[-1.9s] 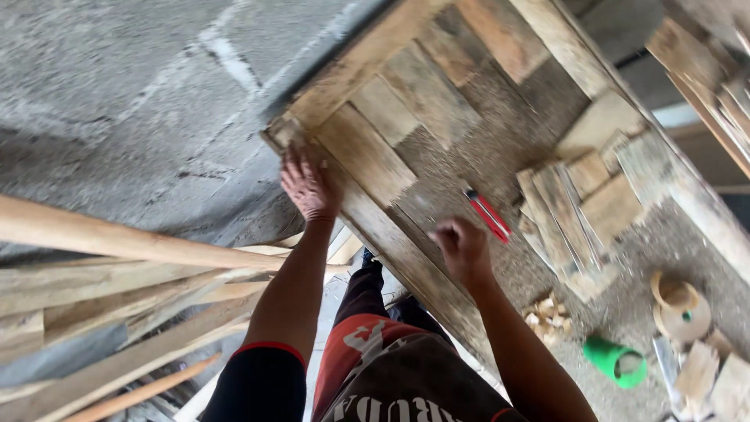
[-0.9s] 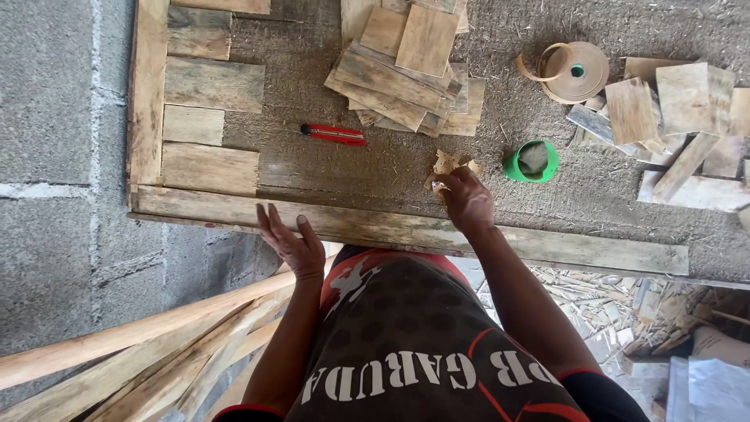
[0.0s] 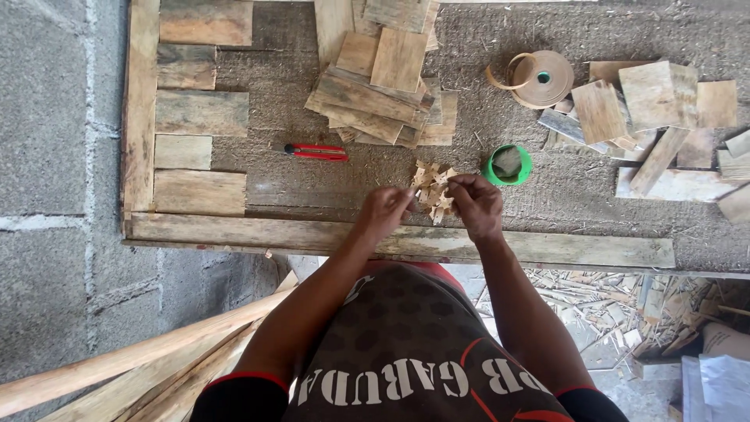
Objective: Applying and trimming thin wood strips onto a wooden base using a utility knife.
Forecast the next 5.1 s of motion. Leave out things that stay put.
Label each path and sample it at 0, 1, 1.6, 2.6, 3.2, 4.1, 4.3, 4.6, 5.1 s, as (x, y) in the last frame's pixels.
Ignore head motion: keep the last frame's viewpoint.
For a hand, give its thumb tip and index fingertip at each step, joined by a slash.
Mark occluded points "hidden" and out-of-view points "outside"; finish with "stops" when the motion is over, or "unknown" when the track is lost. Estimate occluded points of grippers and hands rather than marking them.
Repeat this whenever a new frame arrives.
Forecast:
small brown paper tape piece: (446, 183) (511, 162) (507, 157) (508, 157) (505, 158) (297, 170) (243, 173) (177, 173) (120, 172)
left hand: (409, 191)/(406, 201) (508, 162)/(504, 161) (507, 153)/(477, 148) (500, 152)/(499, 132) (499, 154)/(493, 136) (291, 170)/(272, 161) (241, 187)/(219, 185) (177, 213)/(162, 211) (143, 194)/(112, 191)
right hand: (454, 187)/(450, 183) (521, 161)/(529, 157) (522, 166)/(536, 156) (533, 159)/(546, 147) (519, 158)/(520, 156) (304, 162)/(309, 163) (245, 163)/(252, 163) (175, 165)/(184, 163) (118, 164)/(125, 160)

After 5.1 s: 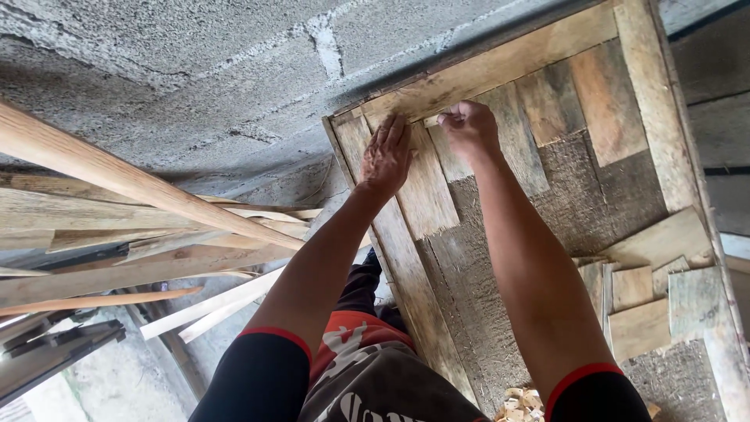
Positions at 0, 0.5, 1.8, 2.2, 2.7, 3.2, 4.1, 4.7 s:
small brown paper tape piece: (431, 121) (421, 117) stops
left hand: (415, 151)/(406, 120) (412, 144)/(411, 119) (397, 143)/(411, 117) (395, 145)/(411, 116) (397, 147)/(413, 116) (397, 146)/(404, 118) (403, 149)/(412, 121) (406, 148)/(407, 129)
right hand: (442, 119)/(447, 122) (435, 114)/(439, 113) (433, 113)/(441, 107) (417, 109)/(446, 103) (430, 110)/(446, 107) (431, 113)/(444, 111) (427, 111)/(443, 109) (433, 114)/(447, 112)

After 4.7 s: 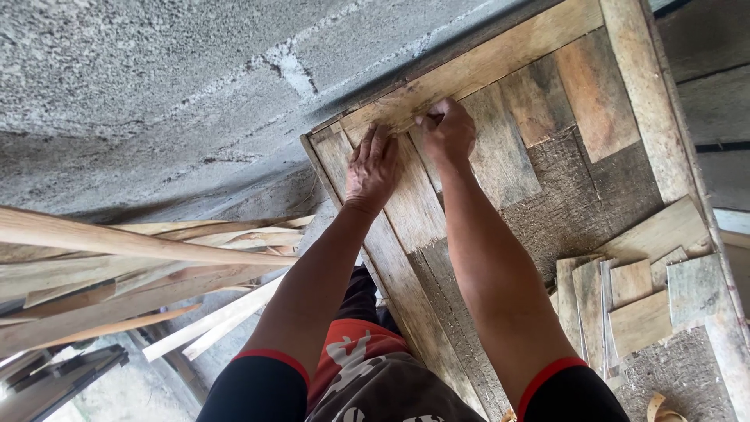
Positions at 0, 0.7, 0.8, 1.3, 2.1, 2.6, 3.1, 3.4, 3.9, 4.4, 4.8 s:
small brown paper tape piece: hidden hidden hidden hidden hidden hidden (540, 382) (557, 410) outside outside outside
left hand: (395, 155)/(394, 135) (382, 136)/(378, 113) (386, 142)/(380, 115) (459, 320)/(462, 310) (481, 379)/(486, 366) (483, 381)/(489, 370) (493, 389)/(498, 376) (528, 394)/(520, 386) outside outside outside/(585, 403)
right hand: (420, 118)/(433, 114) (484, 271)/(476, 273) (475, 319)/(474, 314) outside (539, 402)/(537, 393) (532, 366)/(535, 357) (544, 380)/(540, 378) (559, 417)/(558, 414) outside outside outside

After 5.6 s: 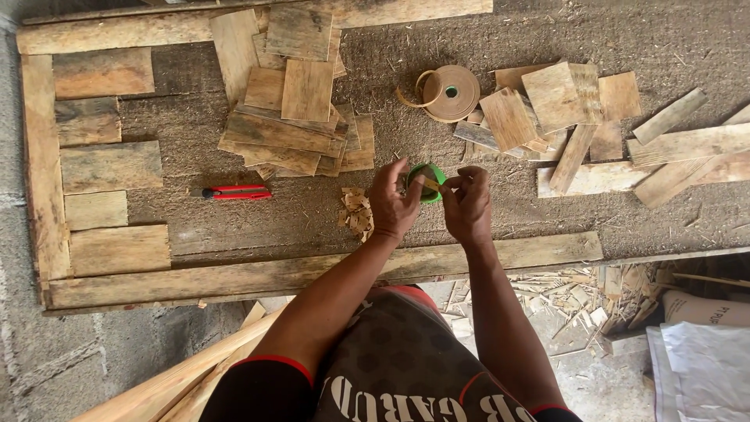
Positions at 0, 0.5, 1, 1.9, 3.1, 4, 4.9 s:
small brown paper tape piece: (430, 184) (426, 179) (423, 177) (239, 200) (24, 206) (39, 207) (35, 210)
left hand: (418, 174)/(403, 159) (421, 174)/(411, 154) (419, 172)/(409, 154) (238, 204)/(221, 191) (54, 227)/(30, 220) (45, 239)/(33, 217) (54, 233)/(35, 214)
right hand: (446, 187)/(461, 173) (444, 178)/(453, 166) (428, 175)/(438, 173) (240, 196)/(246, 196) (16, 198)/(25, 194) (40, 196)/(45, 194) (34, 202)/(35, 197)

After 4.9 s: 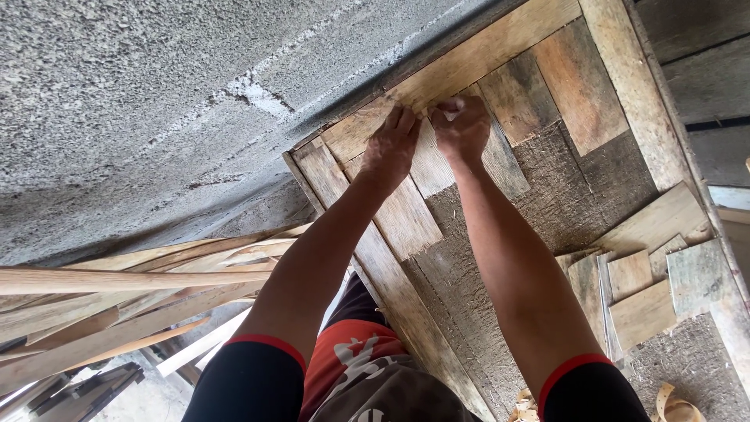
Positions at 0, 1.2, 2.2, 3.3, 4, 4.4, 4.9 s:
left hand: (401, 137)/(417, 112) (401, 140)/(413, 112) (403, 140)/(417, 107) (392, 125)/(409, 100) (499, 327)/(513, 309) (494, 379)/(511, 364) (524, 416)/(540, 401)
right hand: (435, 111)/(439, 107) (426, 106)/(453, 108) (428, 105)/(451, 109) (469, 319)/(465, 312) outside (536, 415)/(545, 408) outside

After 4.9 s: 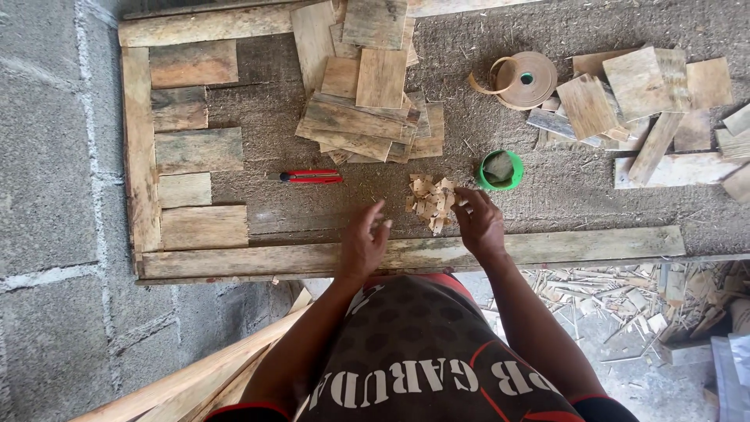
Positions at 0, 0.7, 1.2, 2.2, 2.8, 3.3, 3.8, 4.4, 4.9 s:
small brown paper tape piece: (452, 195) (490, 201) (512, 177) (508, 169) (522, 173) (514, 173) (507, 169) (488, 167) (357, 160)
left hand: (387, 219)/(380, 200) (486, 204)/(485, 199) (509, 181)/(506, 180) (506, 168)/(488, 165) (513, 165)/(502, 144) (504, 165)/(504, 150) (499, 162)/(499, 141) (479, 166)/(466, 147) (354, 161)/(342, 150)
right hand: (455, 204)/(457, 192) (491, 210)/(493, 203) (521, 184)/(520, 178) (525, 177)/(539, 166) (531, 171)/(549, 160) (526, 170)/(544, 158) (508, 168)/(531, 157) (522, 153)/(527, 148) (363, 154)/(368, 153)

